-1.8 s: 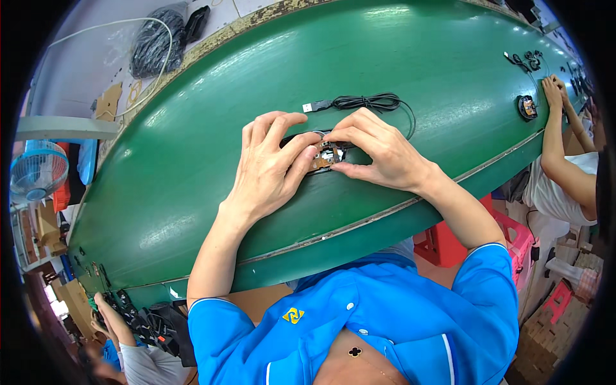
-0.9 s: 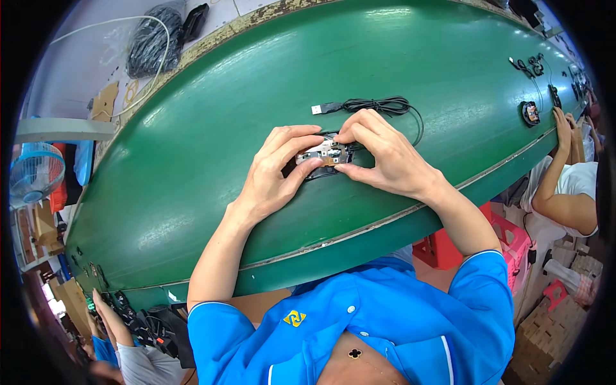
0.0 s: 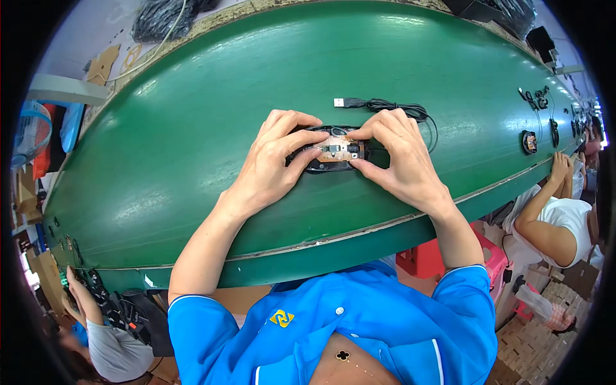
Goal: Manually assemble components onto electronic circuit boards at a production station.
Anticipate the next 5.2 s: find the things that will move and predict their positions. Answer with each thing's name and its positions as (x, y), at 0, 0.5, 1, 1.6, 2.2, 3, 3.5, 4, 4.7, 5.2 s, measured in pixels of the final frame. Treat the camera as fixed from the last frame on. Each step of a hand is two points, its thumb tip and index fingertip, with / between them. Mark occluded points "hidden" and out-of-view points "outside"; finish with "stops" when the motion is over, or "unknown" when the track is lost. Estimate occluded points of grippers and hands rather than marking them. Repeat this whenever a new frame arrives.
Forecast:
black wired mouse base with circuit board: (332, 149) (331, 158) (333, 157) (336, 157) (342, 156) (349, 155) (359, 152) (362, 153) (366, 151) (367, 152)
left hand: (316, 154)/(327, 137) (318, 169)/(327, 150) (322, 168)/(327, 151) (323, 166)/(327, 157) (332, 163)/(333, 159) (341, 162)/(345, 145) (357, 164)/(363, 148) (360, 160)/(365, 144) (363, 159)/(369, 141) (352, 156)/(359, 143)
right hand: (360, 163)/(355, 139) (362, 166)/(345, 156) (366, 164)/(350, 156) (362, 167)/(353, 156) (372, 165)/(358, 153) (376, 160)/(359, 142) (381, 159)/(369, 125) (387, 161)/(379, 131) (400, 145)/(395, 133) (384, 160)/(380, 147)

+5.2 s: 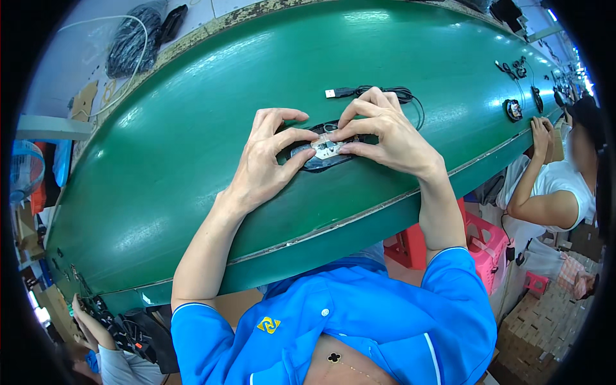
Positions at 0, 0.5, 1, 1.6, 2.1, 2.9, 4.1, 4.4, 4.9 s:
black wired mouse base with circuit board: (324, 147) (326, 146) (352, 135) stops
left hand: (310, 154)/(315, 140) (264, 166)/(270, 152) (232, 161)/(239, 147) (270, 186)/(283, 176) (257, 189)/(275, 189) (240, 176)/(258, 160) (238, 185)/(254, 162) (245, 181)/(265, 173) (232, 178)/(240, 155)
right hand: (343, 153)/(337, 141) (345, 145)/(341, 136) (366, 88)/(369, 94) (249, 272)/(266, 269) (236, 285)/(256, 266) (220, 269)/(235, 249) (223, 284)/(240, 266) unknown

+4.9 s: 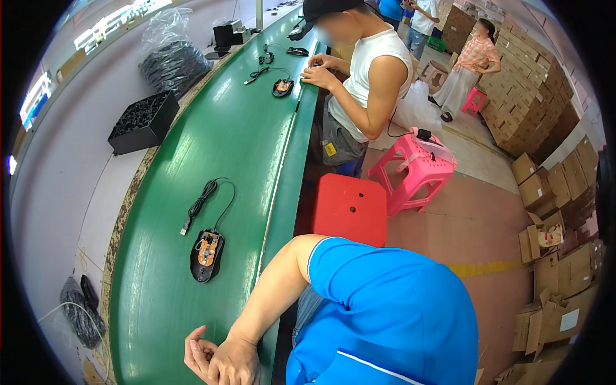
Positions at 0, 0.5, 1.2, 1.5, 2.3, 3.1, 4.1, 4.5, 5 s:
left hand: (199, 351)/(190, 336) (190, 345)/(201, 331) (195, 347)/(200, 335) (191, 345)/(202, 334) (201, 338)/(212, 323) (210, 317)/(222, 310) (210, 315)/(222, 311) (214, 314)/(223, 310) (215, 315)/(226, 312)
right hand: outside/(248, 384) outside outside outside outside (265, 378)/(264, 369) (269, 378)/(267, 366) (272, 377)/(270, 365) (276, 375)/(274, 364)

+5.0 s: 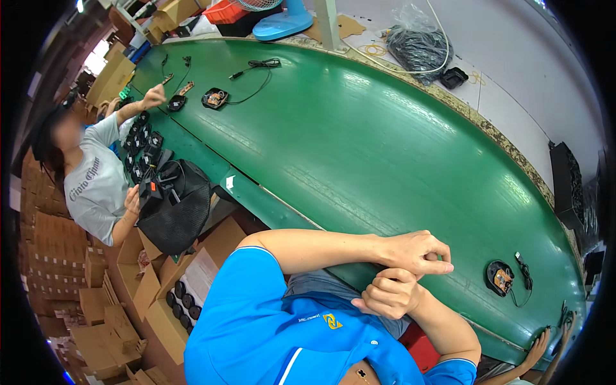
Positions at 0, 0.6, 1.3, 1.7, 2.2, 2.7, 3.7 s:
left hand: (446, 270)/(436, 272) (446, 264)/(439, 269) (445, 273)/(435, 271) (448, 270)/(439, 275) (446, 271)/(437, 271) (445, 268)/(437, 271) (445, 260)/(441, 259)

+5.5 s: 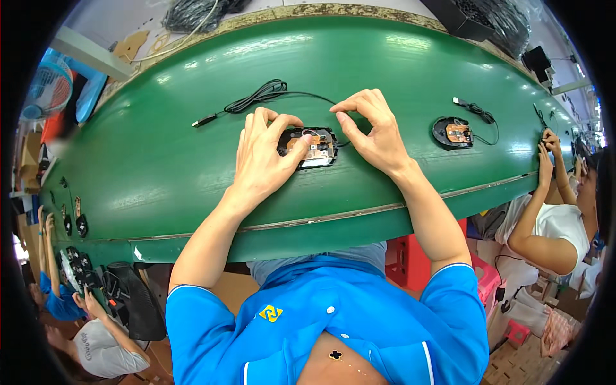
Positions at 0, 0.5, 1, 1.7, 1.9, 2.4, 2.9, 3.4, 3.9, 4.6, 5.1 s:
black wired mouse base with circuit board: (307, 148) (301, 150) (303, 150) (309, 150) (308, 152) (308, 152) (312, 150) (314, 149) (316, 149) (318, 147) (325, 148)
left hand: (301, 142)/(294, 126) (289, 153)/(293, 135) (290, 153)/(296, 135) (291, 154)/(294, 139) (292, 161)/(293, 149) (290, 161)/(290, 152) (295, 162)/(295, 155) (299, 162)/(295, 158) (301, 161)/(296, 158) (302, 159)/(303, 153) (301, 158)/(304, 151)
right hand: (340, 120)/(335, 113) (326, 150)/(320, 138) (325, 156)/(318, 149) (315, 170)/(304, 131) (310, 176)/(300, 133) (314, 176)/(302, 152) (323, 175)/(312, 152) (324, 174)/(315, 152) (327, 175)/(319, 152) (331, 174)/(322, 150) (336, 174)/(325, 149)

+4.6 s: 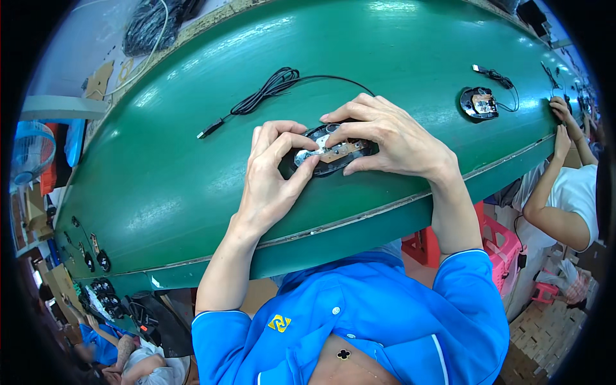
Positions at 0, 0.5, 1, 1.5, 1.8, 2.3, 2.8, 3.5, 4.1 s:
black wired mouse base with circuit board: (330, 149) (338, 148) (353, 139) (389, 107) (391, 113) (377, 118) (388, 117) stops
empty black mouse base shell: (103, 261) (103, 261) (103, 261) (106, 254) (108, 251) (127, 213) (211, 170) (214, 172) (271, 191)
orange circuit board with USB cable: (94, 243) (94, 243) (94, 243) (94, 243) (94, 243) (94, 243) (94, 243) (100, 222) (181, 202)
left hand: (313, 161)/(313, 154) (312, 159)/(313, 151) (290, 135)/(286, 116) (102, 233)/(95, 235) (105, 226)/(103, 227) (138, 188)/(127, 188) (171, 178)/(154, 157) (100, 212)/(99, 220) (201, 186)/(197, 163)
right hand: (348, 171)/(334, 146) (353, 170)/(337, 144) (373, 165)/(355, 115) (405, 137)/(389, 84) (399, 119)/(390, 68) (375, 130)/(360, 93) (290, 172)/(280, 161) (227, 171)/(225, 167) (290, 187)/(283, 183)

